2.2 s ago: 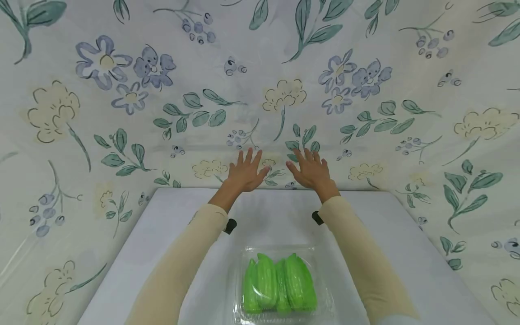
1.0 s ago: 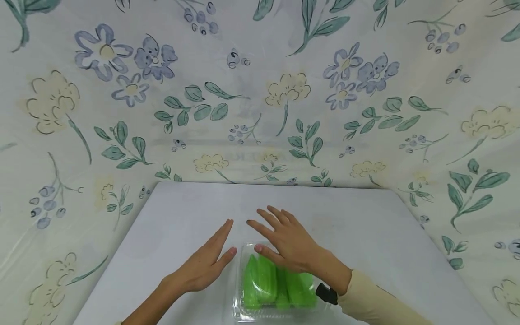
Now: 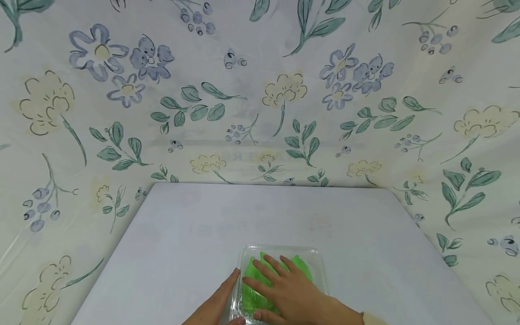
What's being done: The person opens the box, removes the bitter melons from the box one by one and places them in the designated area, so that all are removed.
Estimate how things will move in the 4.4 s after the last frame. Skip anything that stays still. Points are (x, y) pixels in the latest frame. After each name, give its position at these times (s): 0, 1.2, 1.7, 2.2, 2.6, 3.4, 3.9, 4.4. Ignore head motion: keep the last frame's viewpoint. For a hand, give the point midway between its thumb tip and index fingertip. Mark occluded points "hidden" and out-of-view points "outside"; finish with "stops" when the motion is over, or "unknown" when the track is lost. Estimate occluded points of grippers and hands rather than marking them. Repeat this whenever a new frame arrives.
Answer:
left hand: (237, 291) (237, 299) (232, 301) stops
right hand: (243, 295) (231, 305) stops

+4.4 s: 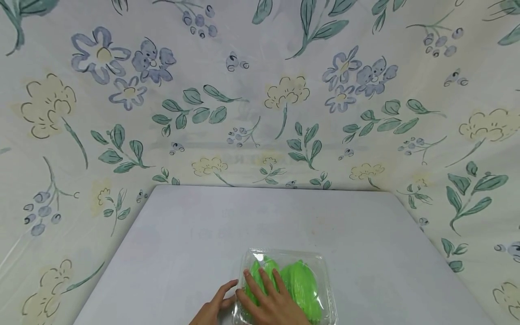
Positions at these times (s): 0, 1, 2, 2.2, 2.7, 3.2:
left hand: (235, 303) (234, 303) (224, 298) (209, 279) (252, 261) (304, 288)
right hand: (233, 312) (234, 311) (250, 301) (260, 298) (280, 293) (302, 291)

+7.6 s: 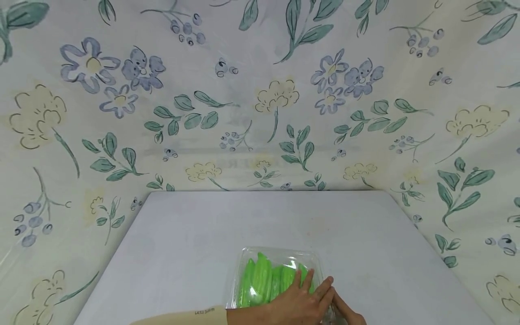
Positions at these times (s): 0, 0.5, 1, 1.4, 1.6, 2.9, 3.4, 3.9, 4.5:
left hand: (326, 310) (326, 309) (326, 308) (326, 310) (326, 308) (333, 304) (333, 311) (289, 280) (225, 263)

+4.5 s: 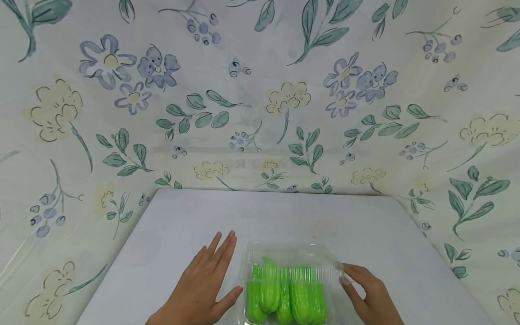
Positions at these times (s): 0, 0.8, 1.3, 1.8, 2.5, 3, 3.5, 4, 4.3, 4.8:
clear plastic clamshell box: (288, 283) (289, 282) (289, 280) (288, 277) (287, 266) stops
left hand: (234, 262) (237, 282) (241, 291) (243, 296) (245, 298) stops
right hand: (333, 273) (331, 262) (326, 255) (322, 254) (318, 248) (315, 252) (315, 253) (319, 254) (319, 252) (300, 275)

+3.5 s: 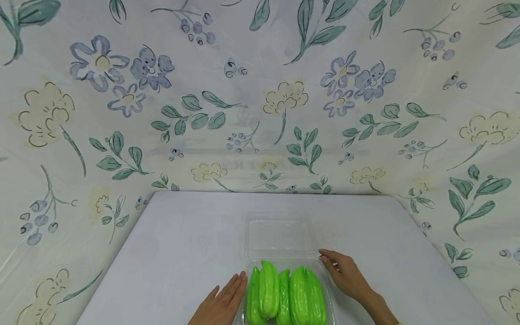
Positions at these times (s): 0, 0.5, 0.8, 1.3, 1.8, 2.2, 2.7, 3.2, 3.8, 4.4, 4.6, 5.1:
green bitter melon: (300, 296) (300, 296) (300, 296) (300, 296) (300, 296) (298, 295) (296, 295) (302, 293) (325, 279) (350, 278) (353, 279) (352, 289)
right hand: (315, 255) (318, 256) (318, 255) (298, 279) (288, 293) (283, 295) (281, 292) (290, 287) (314, 273) (339, 269) (342, 270) (341, 280)

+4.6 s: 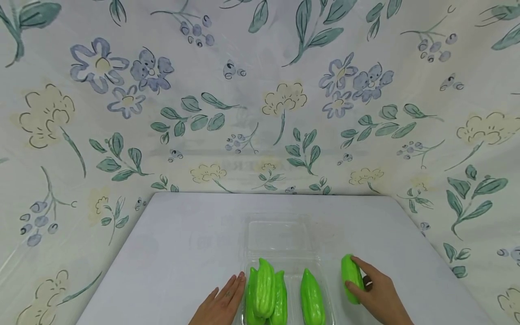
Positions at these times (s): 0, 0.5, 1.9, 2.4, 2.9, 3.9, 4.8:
green bitter melon: (352, 279) (351, 289) (341, 289) (337, 282) stops
right hand: (341, 270) (340, 280) (335, 282) (326, 269) (288, 269) (252, 286) (252, 290)

